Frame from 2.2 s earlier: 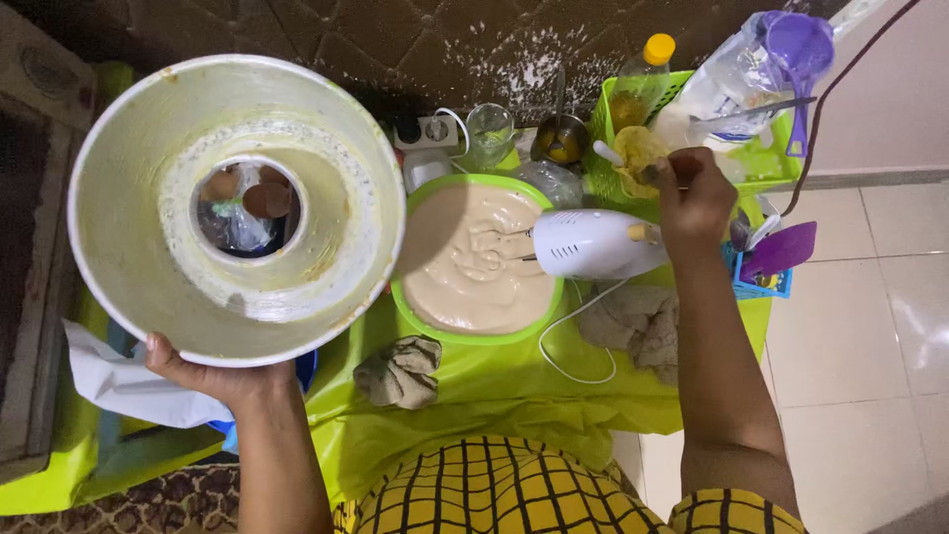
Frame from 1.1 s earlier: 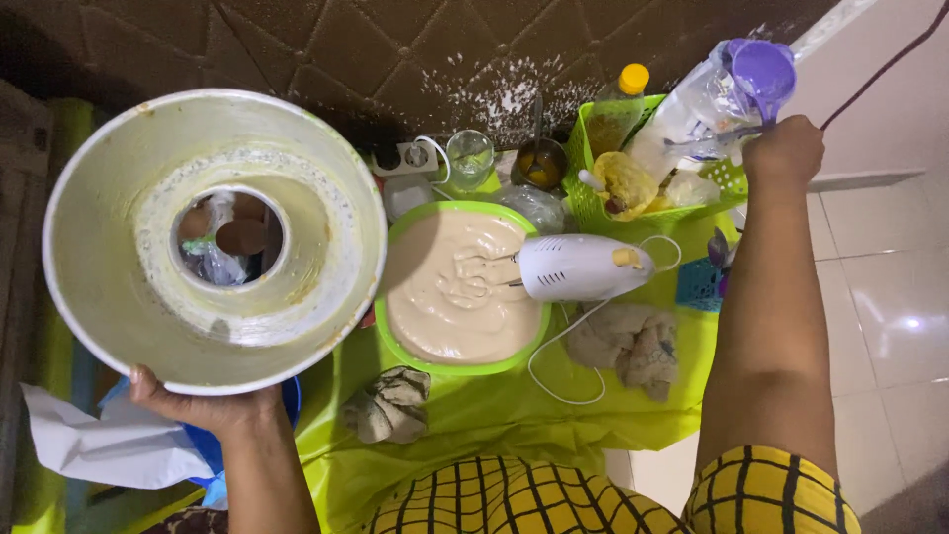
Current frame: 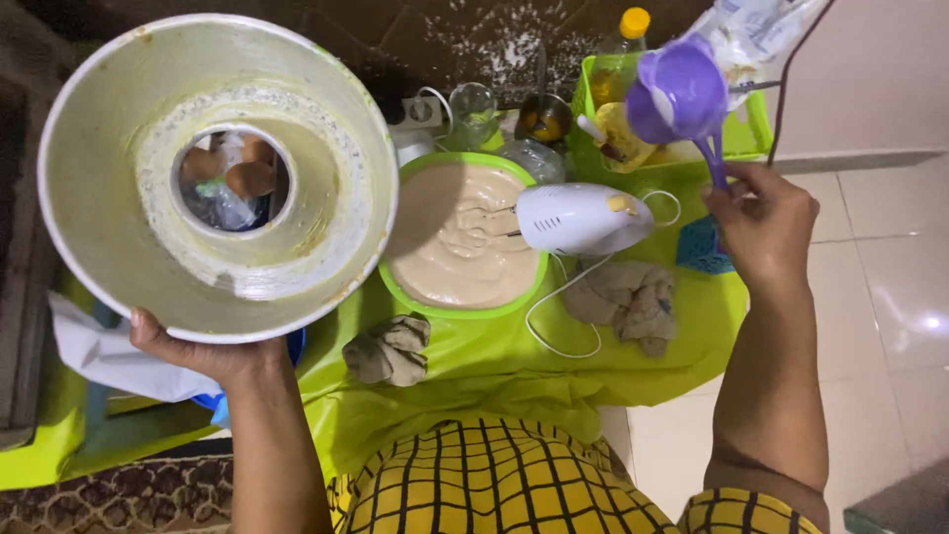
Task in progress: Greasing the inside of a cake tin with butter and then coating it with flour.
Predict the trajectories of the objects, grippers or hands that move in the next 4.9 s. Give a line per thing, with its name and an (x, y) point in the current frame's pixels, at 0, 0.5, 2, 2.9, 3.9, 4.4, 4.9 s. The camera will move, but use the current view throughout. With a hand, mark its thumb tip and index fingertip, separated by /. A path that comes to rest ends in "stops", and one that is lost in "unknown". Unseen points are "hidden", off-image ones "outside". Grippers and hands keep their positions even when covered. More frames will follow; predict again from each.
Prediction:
round metal ring cake tin: (220, 178) (214, 209) (245, 191) (263, 190) (286, 201) (403, 172) (420, 231)
purple plastic sieve: (681, 93) (497, 91) (473, 101) stops
metal spoon: hidden hidden hidden (798, 10) (804, 66) (824, 37) (611, 102)
left hand: (142, 317)/(145, 250) (117, 335)/(142, 287) (160, 312)/(167, 254) (175, 302)/(191, 251) (192, 302)/(213, 249) (284, 250)/(310, 214) (295, 307)/(333, 262)
right hand: (712, 197)/(719, 175) (565, 119)/(571, 116) (818, 50)/(848, 55) (783, 14)/(789, 12) (819, 107)/(849, 84) (893, 61)/(891, 43) (699, 78)/(679, 75)

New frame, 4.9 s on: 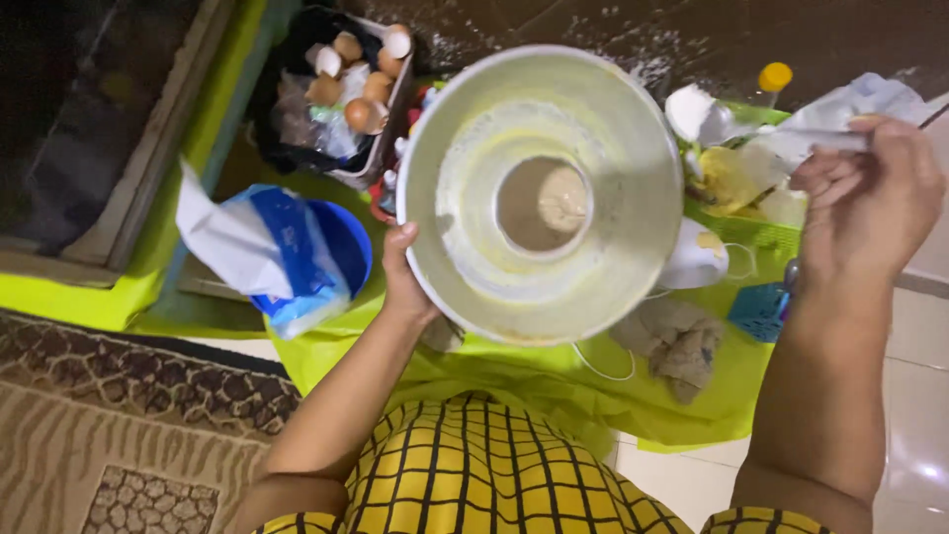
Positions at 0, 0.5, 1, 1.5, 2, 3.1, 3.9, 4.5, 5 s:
round metal ring cake tin: (540, 197) (544, 264) (529, 262) (528, 263) (528, 264) (528, 274) (525, 273) (521, 264) (512, 261)
metal spoon: (783, 131) (639, 178) (611, 172) (604, 173) (603, 172) (586, 173) (575, 172) (623, 195) (599, 197)
left hand: (407, 229)/(442, 201) (405, 279)/(439, 255) (389, 276)/(424, 251) (389, 276)/(422, 251) (389, 277)/(422, 252) (398, 282)/(428, 247) (391, 282)/(423, 256) (386, 314)/(423, 276) (379, 310)/(414, 273)
right hand: (891, 132)/(872, 123) (727, 155)/(712, 160) (691, 146)/(669, 149) (682, 145)/(662, 147) (686, 145)/(664, 148) (662, 137)/(642, 141) (647, 131)/(624, 135) (710, 186)/(700, 186) (678, 192)/(665, 191)

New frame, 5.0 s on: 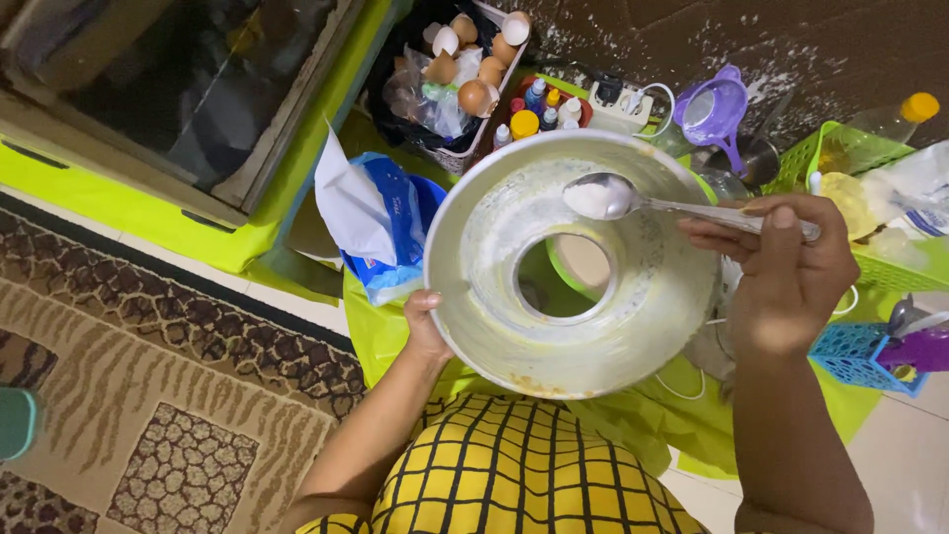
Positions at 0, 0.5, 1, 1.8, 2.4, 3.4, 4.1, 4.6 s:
round metal ring cake tin: (571, 266) (565, 263) (567, 260) (554, 248) (547, 241) (501, 223) (545, 264) (601, 237)
metal spoon: (687, 209) (695, 213) (683, 209) (699, 229) (705, 217) outside hidden hidden
left hand: (434, 296)/(469, 265) (433, 293)/(457, 260) (428, 293)/(455, 264) (422, 286)/(449, 253) (415, 279)/(446, 249) (385, 262)/(409, 230) (404, 218)/(444, 217) (420, 152)/(474, 157)
right hand: (777, 214)/(762, 211) (789, 223)/(774, 220) (776, 216)/(763, 214) (773, 256)/(764, 245) (763, 286)/(756, 275) outside (941, 196)/outside (751, 290)/(723, 275)

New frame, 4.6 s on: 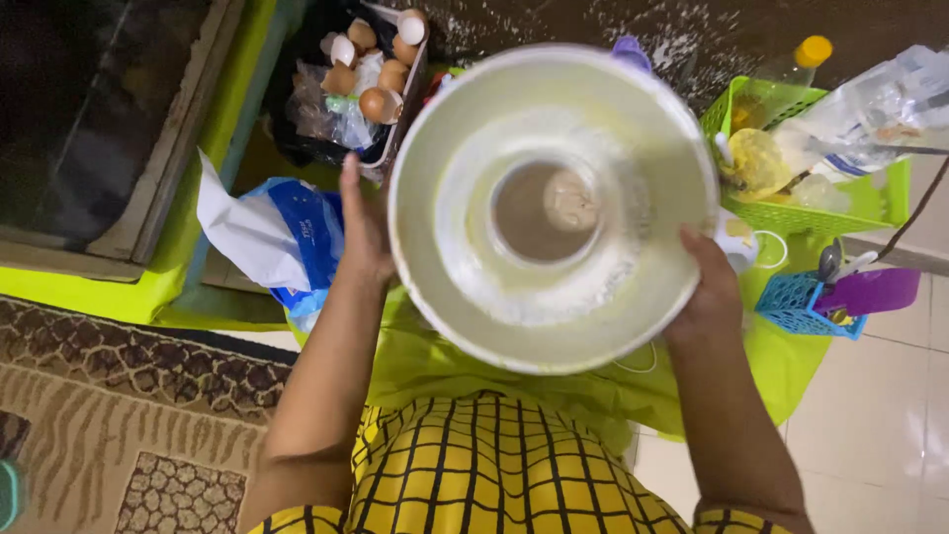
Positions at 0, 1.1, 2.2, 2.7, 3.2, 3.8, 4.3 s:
round metal ring cake tin: (552, 209) (489, 198) (477, 215) (493, 225) (542, 256) (540, 246) (527, 239)
metal spoon: hidden outside outside outside (857, 155) (702, 219) (654, 200)
left hand: (356, 151)/(417, 149) (348, 228)/(382, 210) (347, 237)/(379, 218) (366, 241)/(396, 227) (402, 261)/(431, 250) (396, 270)/(425, 252) (385, 275)/(411, 255)
right hand: (703, 239)/(676, 228) outside outside outside outside/(922, 233) (792, 234)/(785, 220) (733, 207)/(722, 203)

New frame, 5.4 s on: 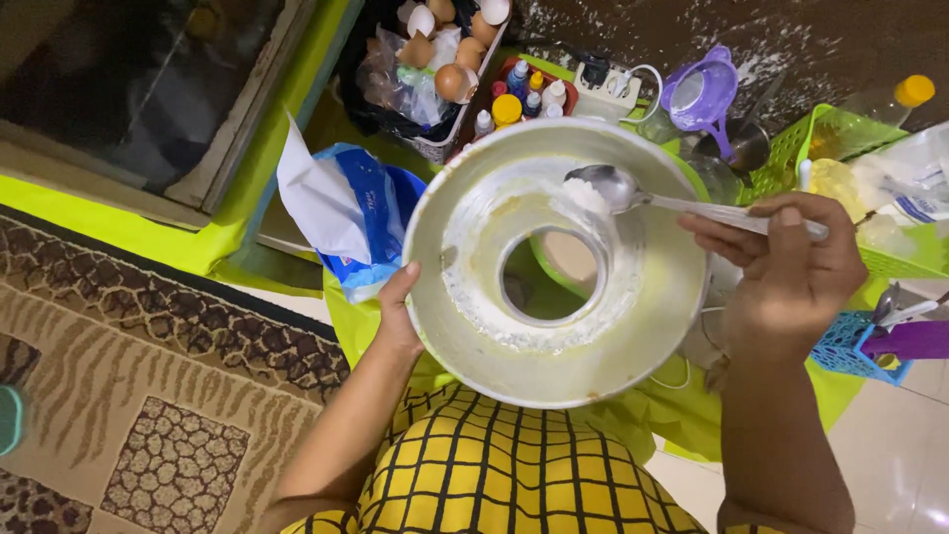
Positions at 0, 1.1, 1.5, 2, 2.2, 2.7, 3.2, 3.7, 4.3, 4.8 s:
round metal ring cake tin: (556, 264) (560, 276) (551, 278) (557, 280) (551, 261) (502, 231) (509, 253) (557, 269) (618, 218) (546, 179)
metal spoon: (690, 208) (647, 187) (626, 168) (647, 166) (869, 83) outside hidden hidden hidden hidden
left hand: (411, 269)/(438, 254) (426, 254)/(453, 234) (423, 257)/(452, 216) (429, 245)/(455, 237) (419, 243)/(442, 234) (371, 228)/(399, 219) (381, 232)/(406, 228) (432, 199)/(461, 212) (404, 171)/(472, 151) (406, 198)/(437, 183)
right hand: (782, 215)/(764, 214) (734, 166)/(714, 170) (716, 129)/(692, 146) (777, 142)/(760, 156) (933, 139)/(919, 120) outside outside (925, 174)/outside (785, 268)/(740, 249) outside

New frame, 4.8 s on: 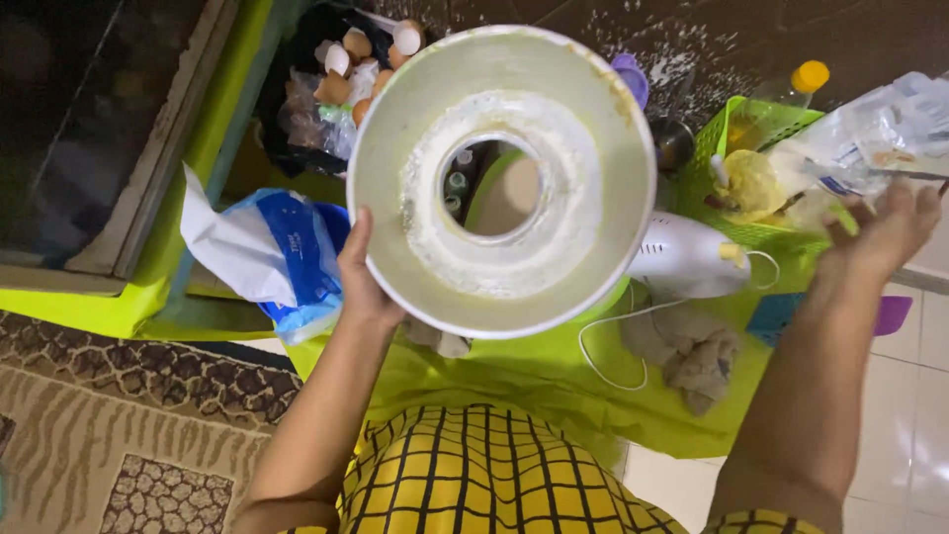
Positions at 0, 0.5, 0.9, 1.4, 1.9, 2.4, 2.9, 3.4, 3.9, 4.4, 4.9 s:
round metal ring cake tin: (500, 182) (472, 212) (466, 224) (477, 237) (473, 235) (471, 234) (472, 234) (487, 237) (494, 239) (507, 243) (535, 246)
metal fork: (882, 172) (882, 172) (892, 163) (943, 166) (888, 144) (897, 167) stops
left hand: (364, 216)/(396, 198) (326, 225)/(361, 211) (329, 236)/(357, 219) (348, 239)/(376, 224) (347, 241)/(376, 224) (351, 236)/(373, 219) (352, 232)/(376, 220) (366, 231)/(391, 221) (376, 229)/(402, 219) (389, 229)/(415, 217) (418, 227)/(441, 219)
right hand: (902, 186)/(913, 180) outside/(926, 157) (930, 161)/(928, 160) outside (913, 147)/(901, 141) outside outside outside outside outside outside

